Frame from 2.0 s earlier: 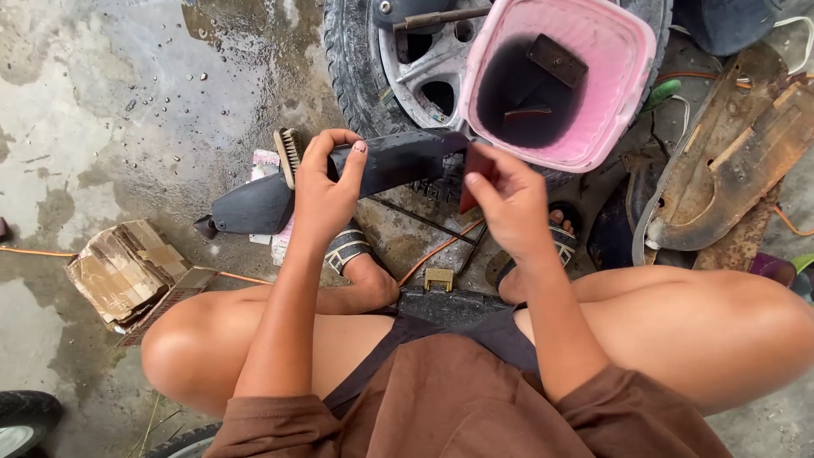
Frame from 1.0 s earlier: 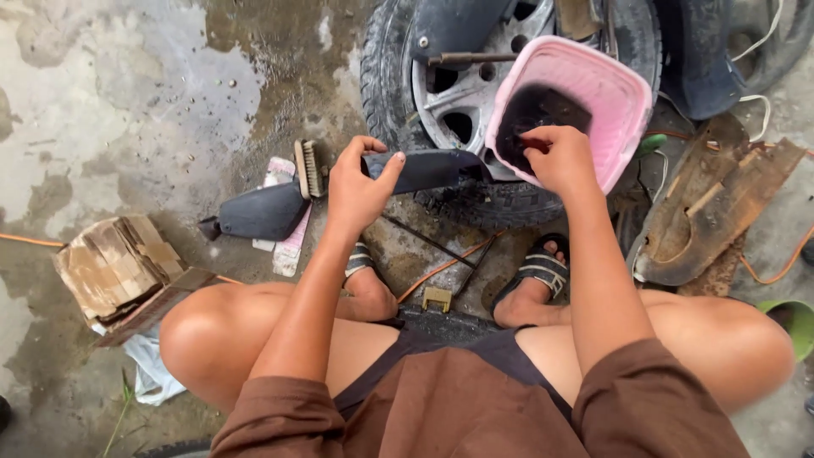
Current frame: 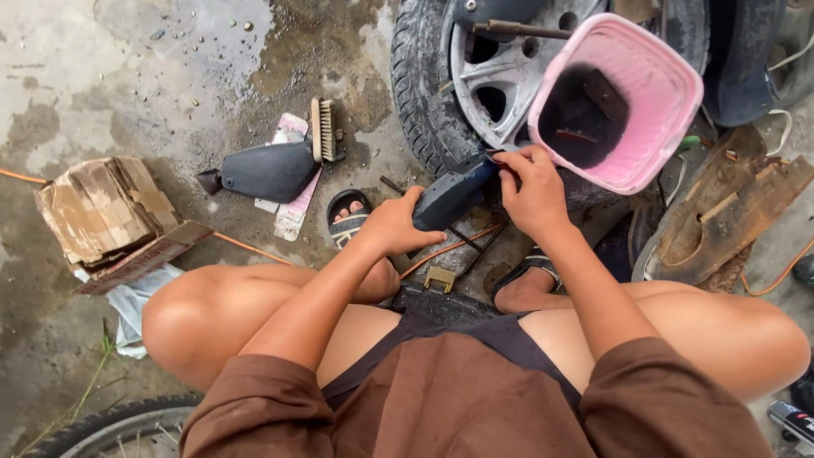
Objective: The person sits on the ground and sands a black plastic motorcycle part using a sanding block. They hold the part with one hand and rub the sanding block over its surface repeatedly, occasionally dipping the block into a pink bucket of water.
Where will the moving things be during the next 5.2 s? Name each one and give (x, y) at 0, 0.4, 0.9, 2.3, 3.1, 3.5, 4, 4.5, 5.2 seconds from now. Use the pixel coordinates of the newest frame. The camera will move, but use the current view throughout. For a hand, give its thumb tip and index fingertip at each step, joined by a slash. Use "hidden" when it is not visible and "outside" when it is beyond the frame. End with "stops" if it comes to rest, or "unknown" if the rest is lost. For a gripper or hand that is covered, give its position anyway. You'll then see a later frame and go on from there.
folded reddish sandpaper: (500, 156) (495, 151) (508, 146) (515, 144) (516, 148) (505, 159) (508, 143) (513, 142) (487, 165)
left hand: (449, 238)/(425, 193) (458, 230)/(425, 190) (459, 231)/(426, 187) (460, 231)/(428, 186) (461, 227)/(427, 183) (463, 229)/(430, 186) (458, 227)/(424, 183) (452, 223)/(424, 175) (459, 228)/(425, 182)
right hand: (505, 174)/(497, 159) (506, 183)/(480, 159) (516, 183)/(492, 154) (518, 183)/(502, 147) (517, 183)/(496, 155) (498, 201)/(478, 171) (512, 184)/(492, 149) (518, 182)/(498, 146) (492, 203)/(465, 180)

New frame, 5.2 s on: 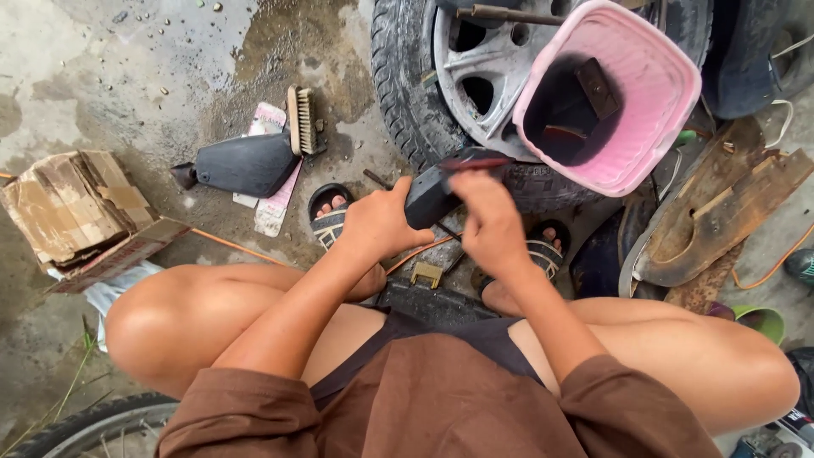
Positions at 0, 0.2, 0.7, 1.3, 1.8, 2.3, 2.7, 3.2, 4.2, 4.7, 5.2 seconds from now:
folded reddish sandpaper: (471, 167) (502, 143) (490, 155) (478, 158) (512, 141) (472, 165) (474, 162) (448, 181) (496, 156) (475, 172) (514, 142)
right hand: (476, 206)/(447, 183) (503, 181)/(485, 149) (494, 192)/(467, 169) (482, 196)/(458, 170) (498, 191)/(499, 148) (466, 209)/(445, 175) (467, 207)/(447, 172) (461, 229)/(432, 193) (484, 199)/(468, 165) (480, 206)/(454, 185) (507, 180)/(494, 148)

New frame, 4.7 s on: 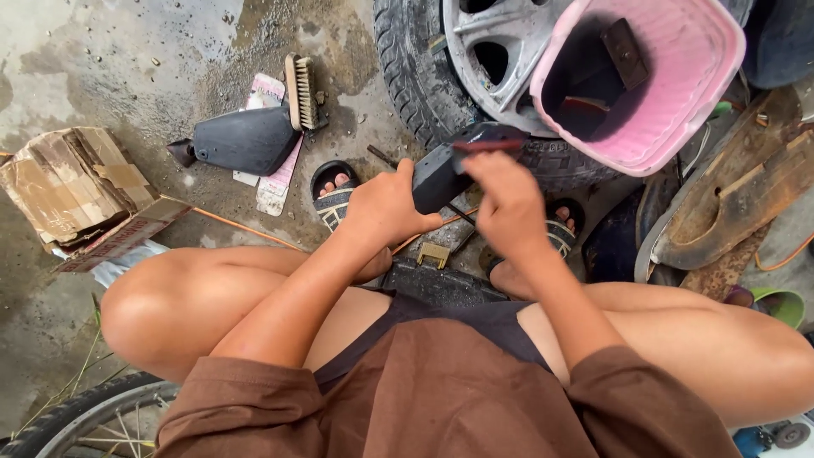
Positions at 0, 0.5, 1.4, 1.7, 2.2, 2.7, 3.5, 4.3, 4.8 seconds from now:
folded reddish sandpaper: (485, 149) (527, 115) (463, 154) (494, 134) (465, 149) (547, 147) (497, 153) (486, 154) (471, 165)
right hand: (489, 186)/(462, 163) (519, 156)/(506, 122) (463, 200)/(439, 172) (487, 178)/(461, 145) (479, 188)/(442, 168) (537, 161)/(560, 142) (507, 163)/(489, 150) (498, 172)/(472, 161) (481, 192)/(453, 178)

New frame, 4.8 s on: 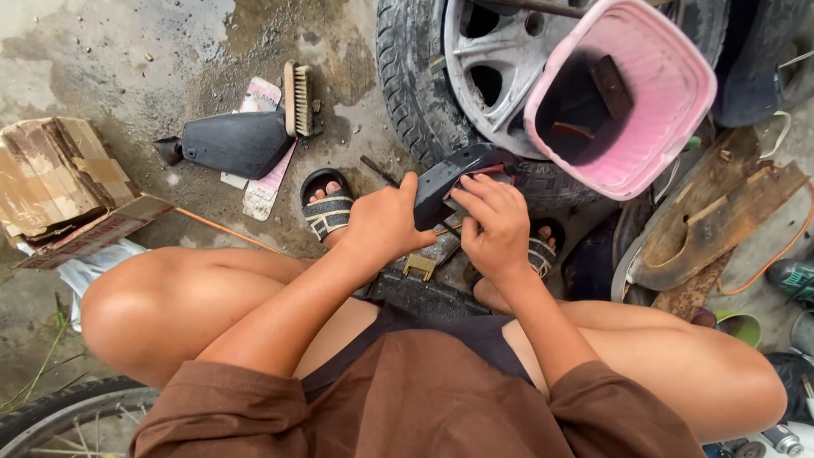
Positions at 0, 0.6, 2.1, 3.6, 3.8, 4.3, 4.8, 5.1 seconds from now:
long black plastic motorcycle cover: (443, 184) (440, 182) (452, 181) (689, 104) (715, 62) (696, 25) (608, 49) (608, 78)
folded reddish sandpaper: (468, 182) (471, 176) (492, 155) outside outside outside outside outside
left hand: (438, 231)/(408, 180) (442, 229)/(409, 180) (441, 230)/(409, 178) (666, 177)/(669, 79) (706, 156)/(705, 34) outside outside outside
right hand: (477, 208)/(451, 193) (475, 204)/(450, 187) (496, 180)/(485, 161) outside outside outside outside outside

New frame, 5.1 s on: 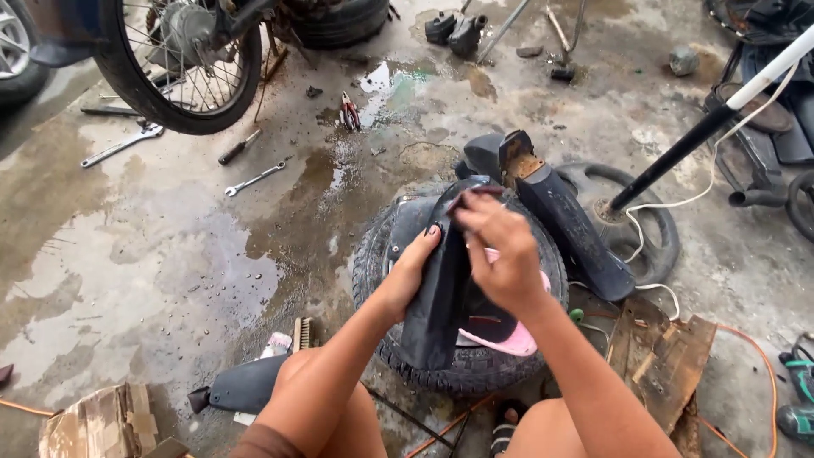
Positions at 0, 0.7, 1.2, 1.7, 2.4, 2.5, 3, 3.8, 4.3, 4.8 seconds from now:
long black plastic motorcycle cover: (439, 280) (430, 271) (440, 281) (433, 269) (448, 284) (431, 271) (445, 289) (418, 280) (431, 298) (430, 301)
folded reddish sandpaper: (471, 197) (449, 214) (454, 204) (443, 222) (469, 203) (446, 225) (466, 205) (434, 246) (472, 211) (459, 227)
left hand: (442, 225)/(450, 222) (433, 216)/(430, 212) (435, 233)/(444, 220) (436, 228)/(439, 209) (445, 237)/(444, 223) (425, 221)/(419, 216) (449, 241)/(452, 227) (427, 224)/(450, 235) (436, 244)/(450, 242) (436, 248)/(457, 263)
right hand: (467, 230)/(454, 216) (448, 249)/(428, 235) (463, 237)/(440, 217) (457, 256)/(432, 236) (478, 235)/(459, 207) (457, 259)/(436, 238) (475, 234)/(455, 212) (439, 282)/(415, 272) (474, 245)/(456, 233) (451, 269)/(437, 264)

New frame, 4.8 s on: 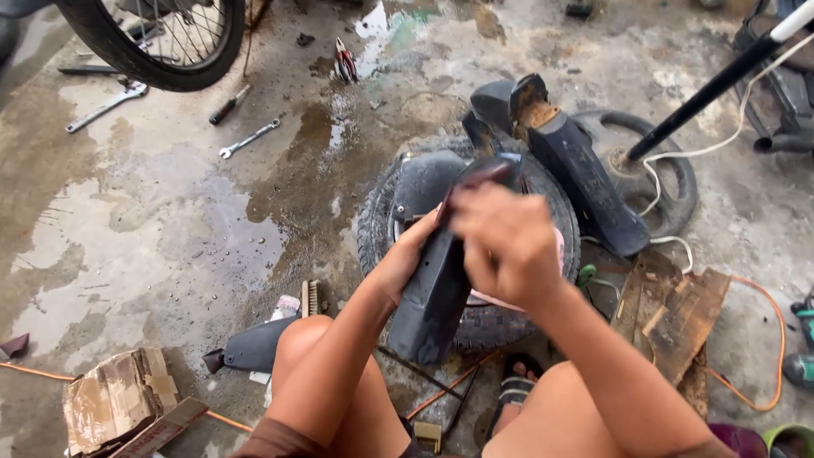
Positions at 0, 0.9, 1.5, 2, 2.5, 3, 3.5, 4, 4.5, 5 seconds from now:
long black plastic motorcycle cover: (440, 265) (443, 271) (447, 259) (443, 259) (436, 252) (452, 238) (382, 219) (435, 251) (441, 258) (428, 267)
folded reddish sandpaper: (473, 184) (475, 179) (491, 162) (471, 188) (489, 175) (472, 179) (377, 158) (464, 219) (534, 177) (446, 255)
left hand: (445, 209)/(468, 223) (450, 208)/(465, 197) (447, 202)/(469, 218) (442, 205)/(461, 191) (442, 222)/(451, 211) (446, 195)/(481, 183) (371, 184)/(399, 178) (443, 217)/(438, 187) (454, 198)/(476, 223) (443, 196)/(468, 224)
right hand: (464, 232)/(449, 226) (469, 221)/(454, 213) (484, 211)/(471, 204) (462, 241)/(451, 233) (459, 260)/(435, 244) unknown

